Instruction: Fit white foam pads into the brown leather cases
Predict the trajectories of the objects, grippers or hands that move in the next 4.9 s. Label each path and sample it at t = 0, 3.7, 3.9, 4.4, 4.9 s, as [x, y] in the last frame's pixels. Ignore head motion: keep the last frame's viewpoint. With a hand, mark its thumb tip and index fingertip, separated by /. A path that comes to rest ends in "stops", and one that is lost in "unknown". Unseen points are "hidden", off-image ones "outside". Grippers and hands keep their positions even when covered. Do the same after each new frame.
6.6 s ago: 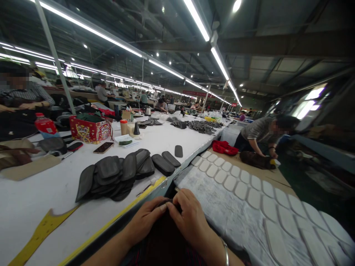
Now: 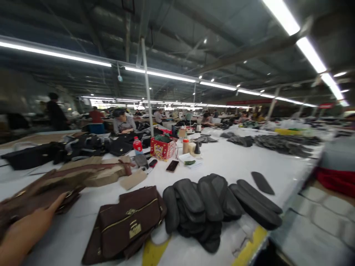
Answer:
bunch of brown leather cases: hidden hidden outside [69, 208] [148, 196]

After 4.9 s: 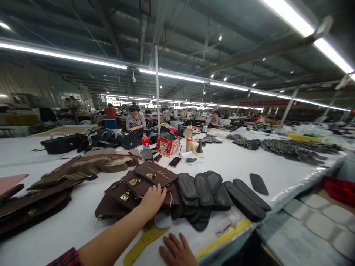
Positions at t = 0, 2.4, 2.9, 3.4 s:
bunch of brown leather cases: [33, 207] outside outside [84, 151]
left hand: [160, 199]/[166, 190] outside outside [86, 168]/[92, 152]

